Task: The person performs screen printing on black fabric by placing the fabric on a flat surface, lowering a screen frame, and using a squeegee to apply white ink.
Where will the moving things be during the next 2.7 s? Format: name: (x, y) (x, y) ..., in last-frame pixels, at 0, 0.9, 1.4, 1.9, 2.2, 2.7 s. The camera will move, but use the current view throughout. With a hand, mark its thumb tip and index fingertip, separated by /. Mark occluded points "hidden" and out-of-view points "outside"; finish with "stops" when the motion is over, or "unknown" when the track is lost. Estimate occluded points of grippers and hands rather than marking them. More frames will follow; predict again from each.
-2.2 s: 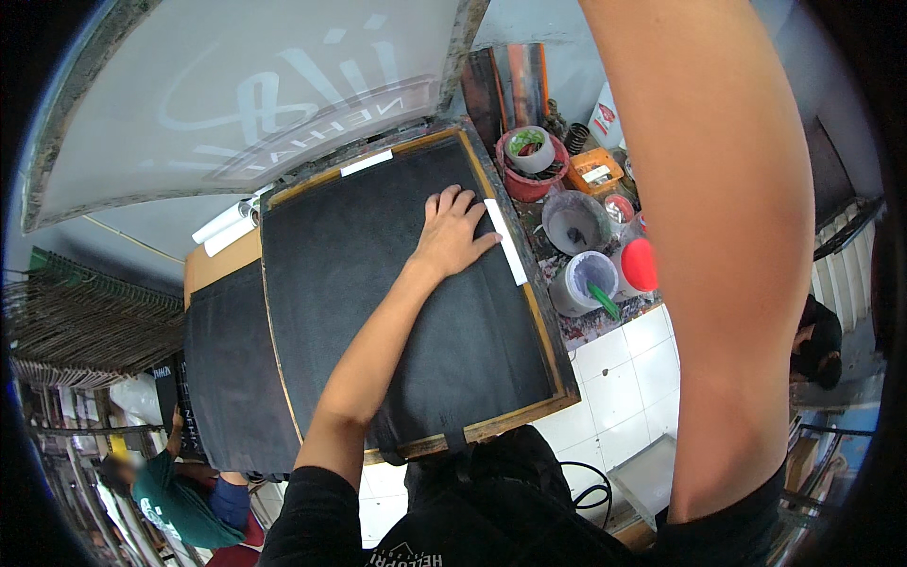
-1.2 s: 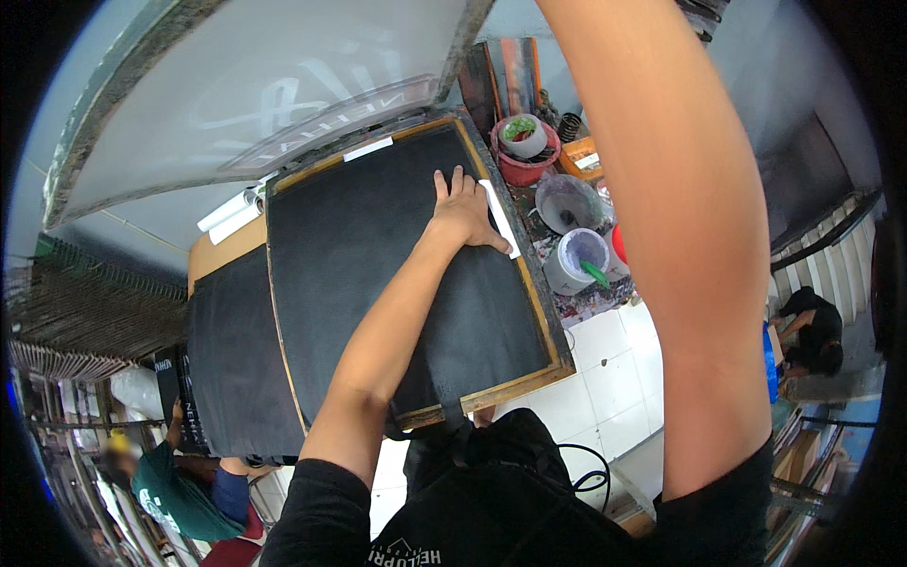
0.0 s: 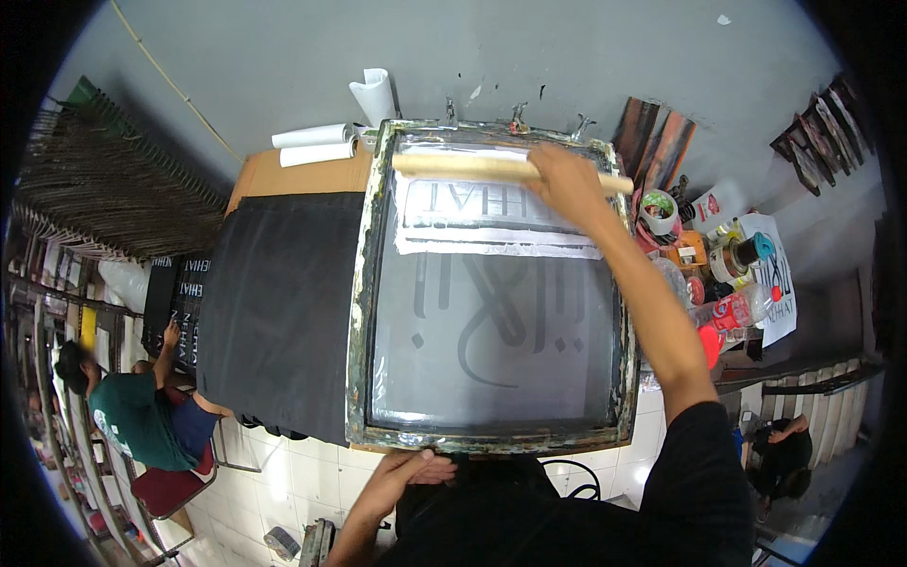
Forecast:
wooden squeegee: (510, 172) (520, 155) (507, 151) (515, 222) (508, 256) (511, 167)
left hand: (427, 451)/(445, 460) (398, 288)/(404, 292) (441, 156)/(432, 141) (432, 225)/(425, 209) (420, 270)/(418, 243) (386, 454)/(413, 454)
right hand: (528, 185)/(533, 162) (532, 166)/(543, 148) (527, 172)/(560, 160) (533, 235)/(561, 220) (545, 262)/(552, 249) (535, 184)/(549, 166)

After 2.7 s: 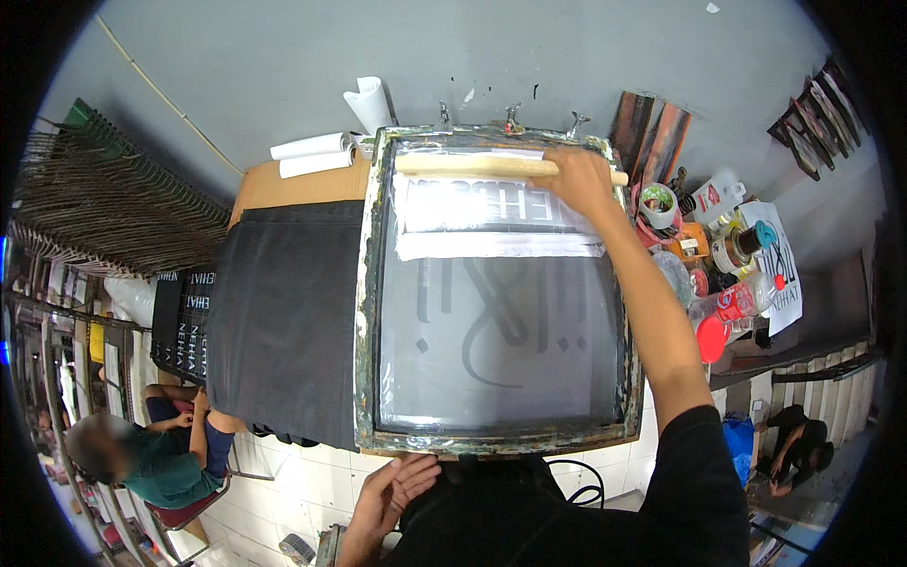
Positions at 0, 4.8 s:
left hand: (396, 458)/(423, 457) (605, 226)/(548, 166)

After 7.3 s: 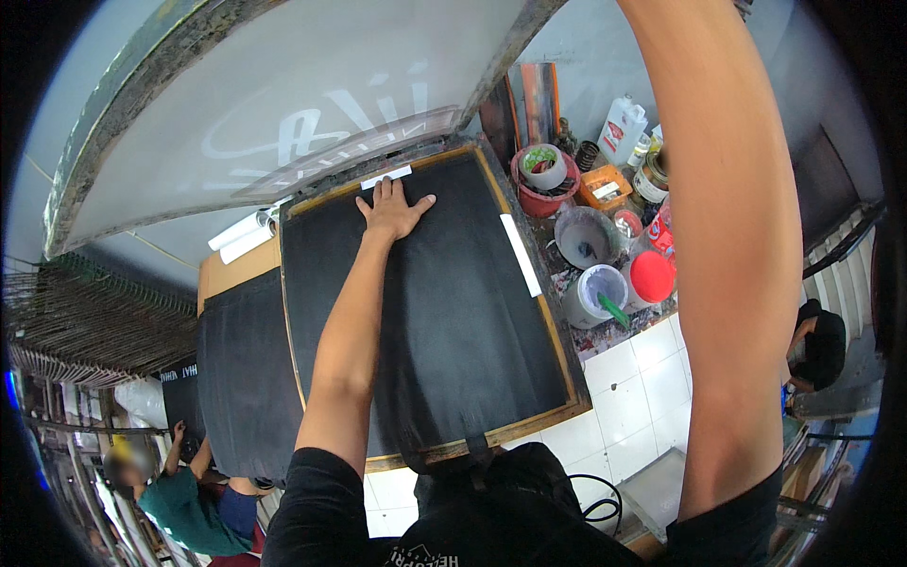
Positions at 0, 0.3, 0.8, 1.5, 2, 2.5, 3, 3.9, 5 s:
screen printing frame: (291, 99) (320, 130) (420, 305) (416, 301) (422, 300) (417, 304) stops
wooden squeegee: hidden hidden (368, 168) (389, 206) (360, 175) (358, 195) (391, 229) (391, 186) (391, 273)
left hand: (433, 197)/(395, 177) (343, 241)/(349, 212) (388, 461)/(401, 462) (300, 416)/(294, 405) stops
right hand: outside (370, 10)/(435, 30) (405, 169)/(408, 137) (403, 211)/(397, 191) (370, 177)/(375, 160) (352, 206)/(364, 177) (401, 225)/(396, 218) (382, 202)/(399, 174) (411, 280)/(401, 269)

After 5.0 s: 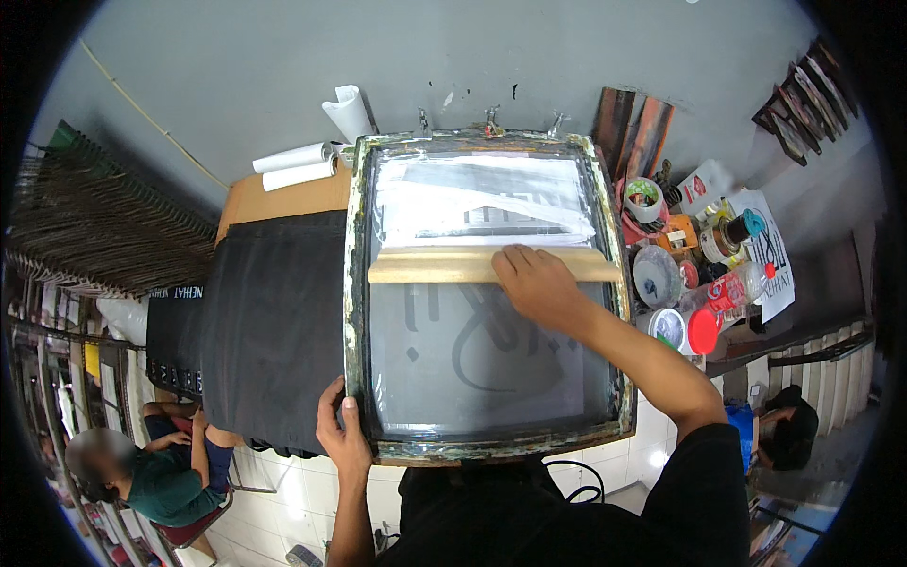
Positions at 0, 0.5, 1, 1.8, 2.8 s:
wooden squeegee: (493, 265) (488, 174) (484, 150) (493, 224) (479, 144)
left hand: (348, 398)/(341, 382) (346, 397)/(337, 379) (400, 162)/(391, 138) (408, 239)/(398, 224) (378, 462)/(407, 457)
right hand: (511, 277)/(507, 264) (490, 184)/(499, 163) (509, 168)/(536, 148) (527, 238)/(555, 219) (510, 160)/(528, 133)

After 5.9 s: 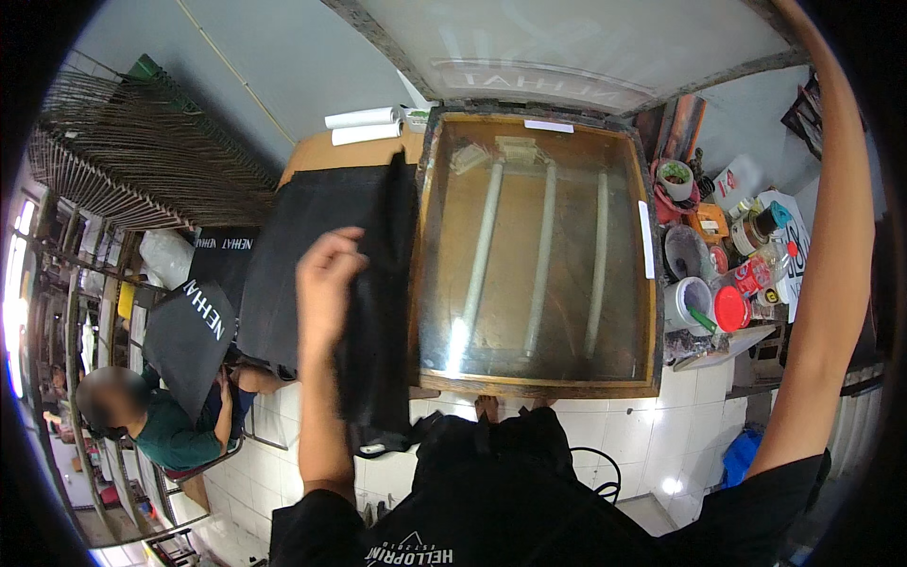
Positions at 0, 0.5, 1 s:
black fabric tote bag: (380, 298) (442, 309) (422, 309)
left hand: (353, 265)/(351, 268) (477, 332)/(453, 324) (501, 299)/(478, 269)

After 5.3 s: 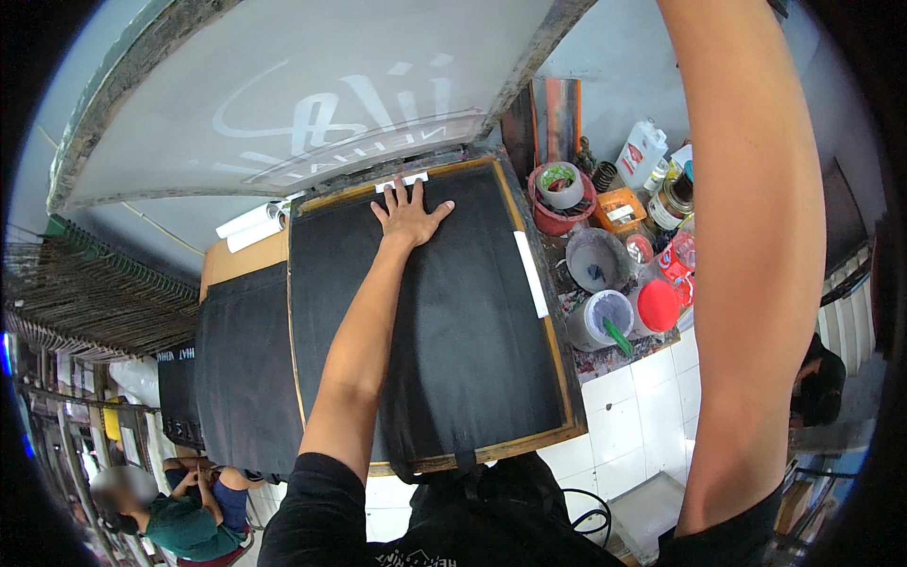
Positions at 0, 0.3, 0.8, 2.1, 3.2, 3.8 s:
screen printing frame: (305, 92) (311, 83) (335, 99) (422, 313) (413, 314) (413, 314)
wooden squeegee: hidden hidden hidden (395, 245) (384, 186) (394, 246)
right hand: outside outside outside (427, 249)/(424, 231) (416, 193)/(440, 169) (426, 249)/(452, 227)

